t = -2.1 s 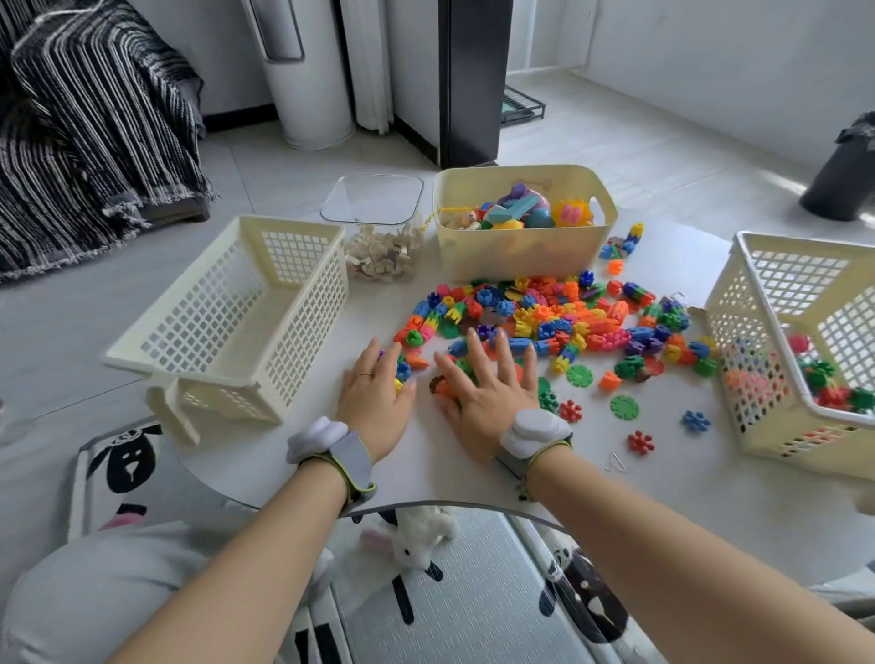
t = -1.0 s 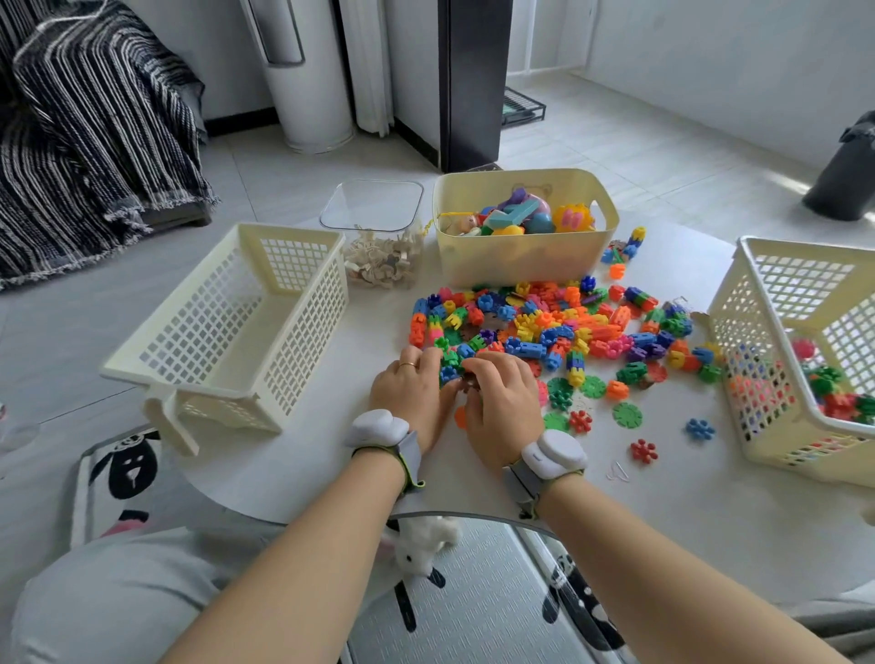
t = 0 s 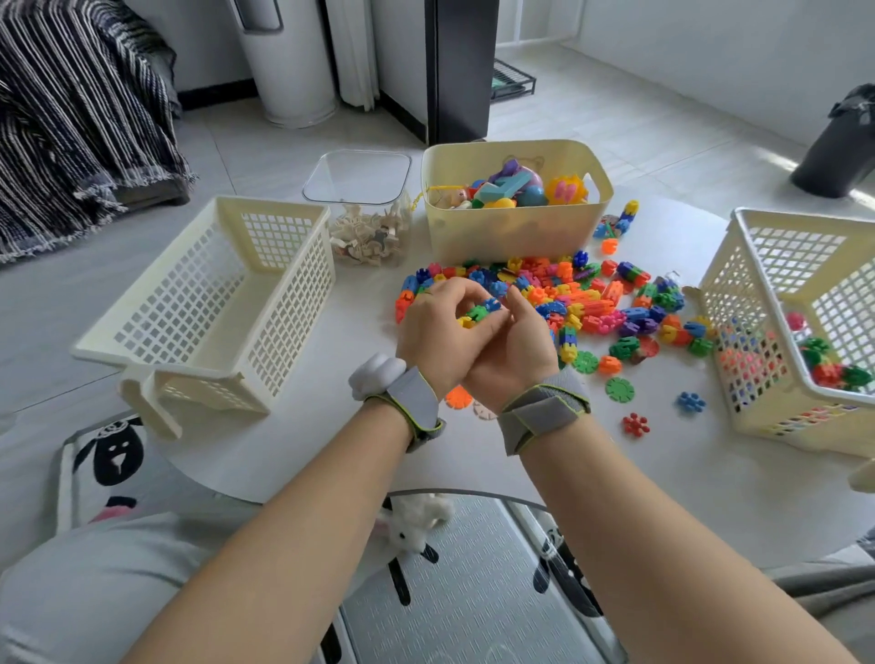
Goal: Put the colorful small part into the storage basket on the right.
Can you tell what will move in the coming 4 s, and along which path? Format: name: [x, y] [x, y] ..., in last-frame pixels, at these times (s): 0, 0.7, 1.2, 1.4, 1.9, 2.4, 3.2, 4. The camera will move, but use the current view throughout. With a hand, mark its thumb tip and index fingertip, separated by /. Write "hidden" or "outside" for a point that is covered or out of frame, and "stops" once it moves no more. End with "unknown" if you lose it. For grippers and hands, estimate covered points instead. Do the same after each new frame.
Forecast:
handful of yellow, green and blue toy pieces: [480, 309] [490, 337] [495, 344] [491, 341] [485, 337] [502, 329] [498, 327] [535, 305]
left hand: [504, 307]/[484, 295] [488, 352]/[473, 283] [432, 357]/[426, 334] [420, 328]/[419, 296] [422, 314]/[439, 293] [456, 287]/[488, 270] [429, 313]/[426, 283] [502, 270]/[502, 243]
right hand: [504, 287]/[457, 290] [506, 300]/[478, 300] [485, 317]/[487, 299] [504, 303]/[477, 304] [505, 301]/[471, 300] [513, 295]/[482, 293] [485, 293]/[477, 297] [547, 266]/[524, 272]

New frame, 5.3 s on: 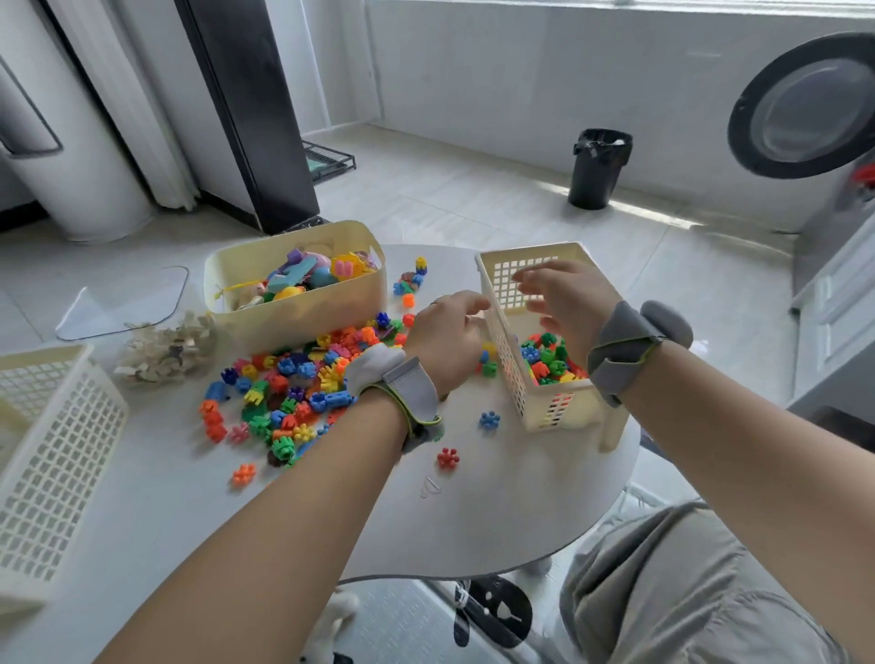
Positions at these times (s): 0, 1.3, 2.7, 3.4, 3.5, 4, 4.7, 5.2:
handful of mostly blue toy pieces: hidden hidden [374, 437] [369, 425] [360, 424] [375, 427] [389, 424] [378, 417]
left hand: [465, 320]/[487, 298] [397, 400]/[381, 378] [323, 403]/[317, 379] [337, 380]/[330, 367] [347, 382]/[338, 366] [355, 396]/[357, 360] [372, 383]/[366, 375] [330, 364]/[346, 354]
right hand: [524, 277]/[509, 275] [426, 406]/[406, 383] [361, 423]/[348, 408] [353, 395]/[347, 399] [350, 387]/[338, 394] [361, 405]/[357, 406] [372, 402]/[367, 402] [355, 384]/[350, 396]

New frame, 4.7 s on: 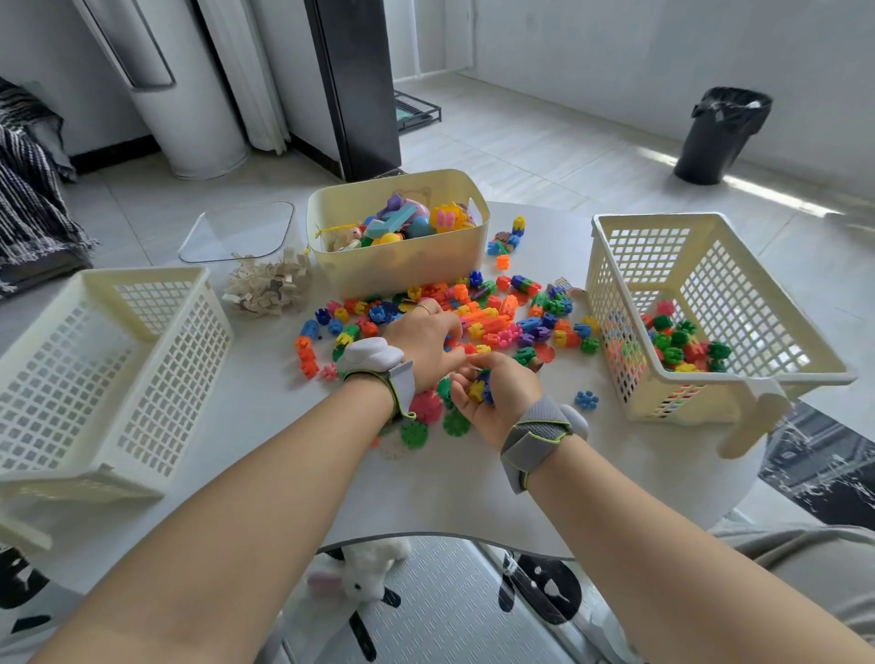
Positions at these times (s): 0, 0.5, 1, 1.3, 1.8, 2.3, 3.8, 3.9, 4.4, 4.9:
handful of mostly blue toy pieces: [480, 387] [470, 378] [474, 378] [470, 371] [507, 323] [663, 287] hidden hidden hidden hidden
handful of green and orange toy pieces: hidden hidden hidden hidden hidden hidden [522, 359] [520, 359] [509, 362] [499, 357]
left hand: [464, 343]/[457, 334] [428, 317]/[443, 309] [424, 361]/[422, 351] [460, 335]/[451, 327] [486, 294]/[503, 296] [640, 286]/[638, 243] [510, 371]/[505, 335] [507, 375]/[501, 344] [498, 364]/[498, 344] [489, 346]/[498, 321]
right hand: [465, 362]/[460, 361] [452, 340]/[444, 353] [469, 341]/[450, 348] [469, 331]/[450, 342] [497, 294]/[495, 298] [640, 264]/[640, 260] [525, 366]/[513, 336] [517, 370]/[512, 340] [515, 364]/[498, 341] [506, 336]/[488, 339]

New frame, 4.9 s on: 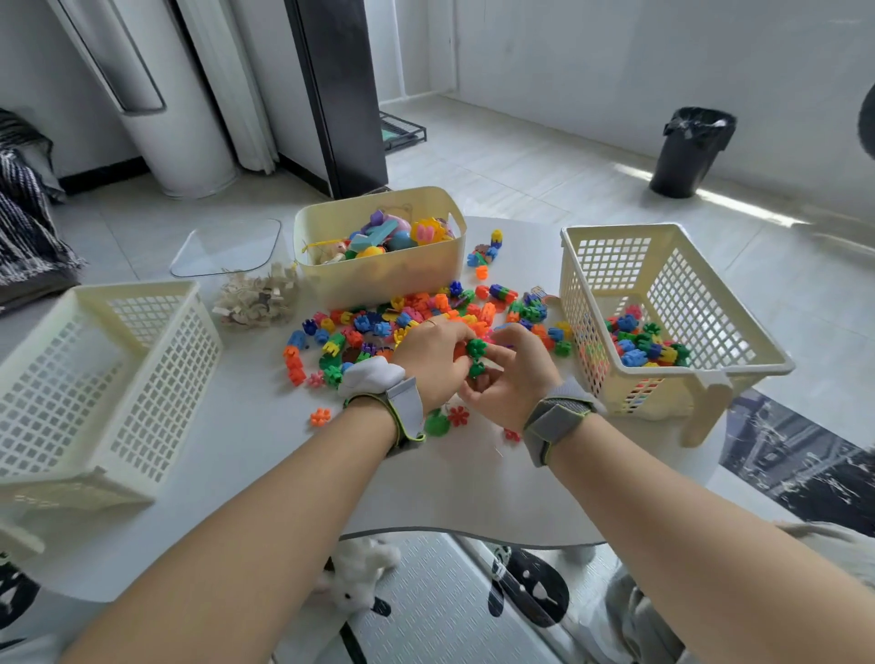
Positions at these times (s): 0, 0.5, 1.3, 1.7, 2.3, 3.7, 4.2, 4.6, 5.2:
handful of green and orange toy pieces: [476, 360] [466, 382] [453, 376] [427, 379] [409, 379] [415, 369] [414, 372] [416, 373] [428, 367]
left hand: [465, 349]/[474, 326] [390, 356]/[403, 344] [353, 376]/[372, 347] [363, 383]/[370, 366] [353, 357]/[365, 341] [358, 356]/[368, 344] [370, 372]/[370, 355] [383, 338]/[384, 318] [423, 334]/[433, 325]
right hand: [481, 340]/[465, 343] [441, 364]/[441, 354] [434, 352]/[428, 354] [417, 356]/[403, 360] [390, 360]/[390, 362] [399, 345]/[394, 349] [414, 339]/[388, 347] [420, 339]/[392, 346] [418, 321]/[403, 335]

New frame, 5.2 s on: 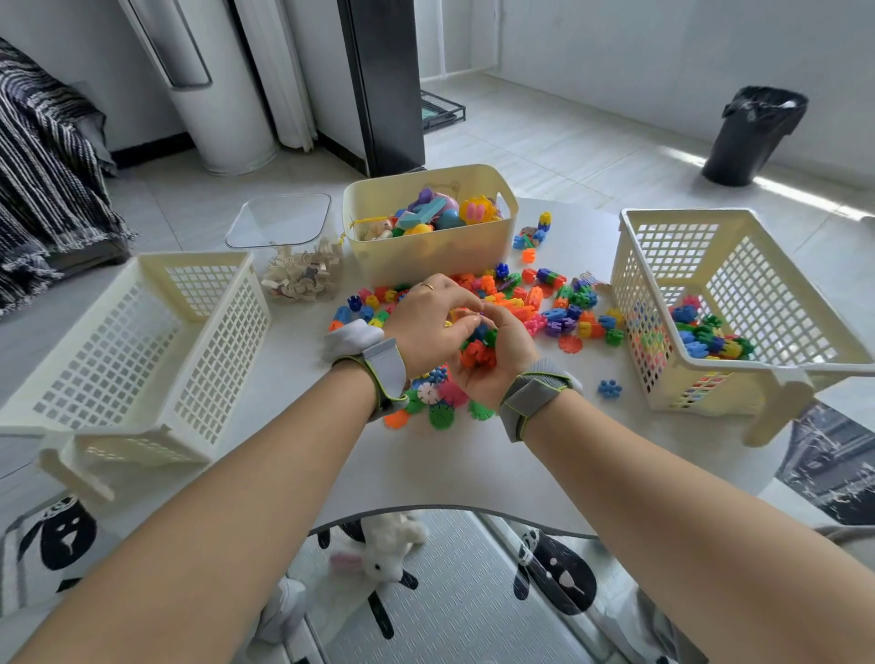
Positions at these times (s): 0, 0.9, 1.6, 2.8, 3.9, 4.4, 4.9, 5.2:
handful of green and orange toy pieces: [477, 348] [680, 314] hidden hidden hidden hidden hidden hidden
handful of yellow, orange and blue toy pieces: hidden hidden hidden [476, 321] [480, 320] [492, 331] [504, 340] [505, 338]
left hand: [475, 314]/[484, 306] [665, 303]/[686, 283] [570, 305]/[585, 269] [465, 328]/[471, 300] [462, 323]/[462, 309] [455, 290]/[474, 294] [455, 316]/[456, 285] [461, 315]/[456, 297]
right hand: [469, 301]/[454, 314] [679, 260]/[679, 288] [612, 230]/[590, 231] [498, 341]/[478, 329] [481, 322]/[481, 308] [484, 296]/[468, 309] [486, 318]/[487, 323] [488, 318]/[484, 323]

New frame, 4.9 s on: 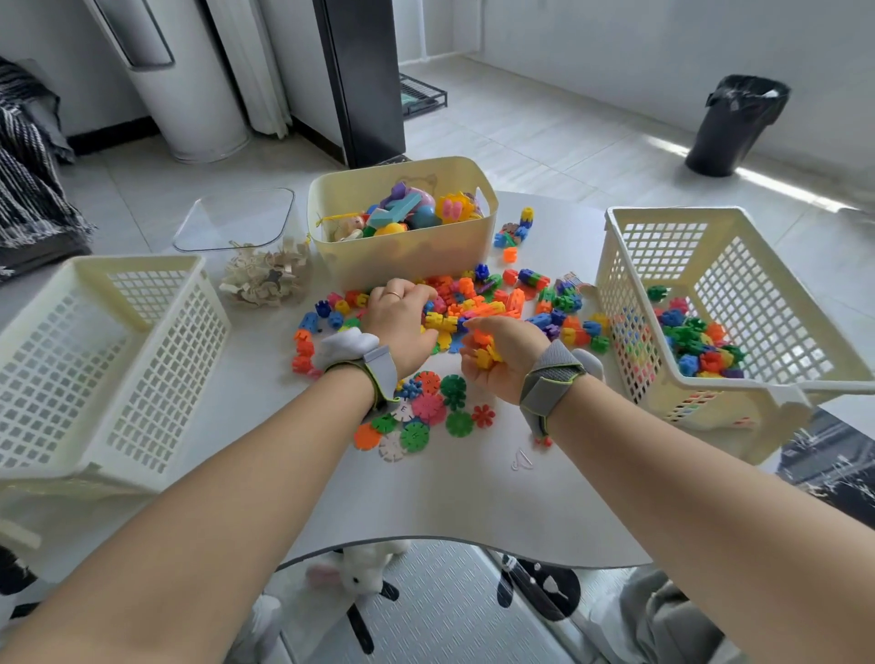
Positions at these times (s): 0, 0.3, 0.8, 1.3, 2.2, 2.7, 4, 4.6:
handful of yellow, orange and blue toy pieces: [483, 350] [484, 348] [481, 344] [477, 335] [489, 348] [493, 347] [687, 265] hidden
left hand: [430, 324]/[431, 290] [437, 322]/[433, 301] [441, 312]/[436, 295] [491, 351]/[483, 298] [464, 336]/[462, 318] [453, 322]/[460, 299] [650, 279]/[656, 203] [599, 313]/[606, 264]
right hand: [464, 327]/[465, 332] [465, 326]/[461, 331] [467, 320]/[456, 329] [484, 296]/[444, 306] [498, 303]/[458, 314] [502, 303]/[461, 315] [652, 274]/[643, 260] [647, 251]/[620, 240]

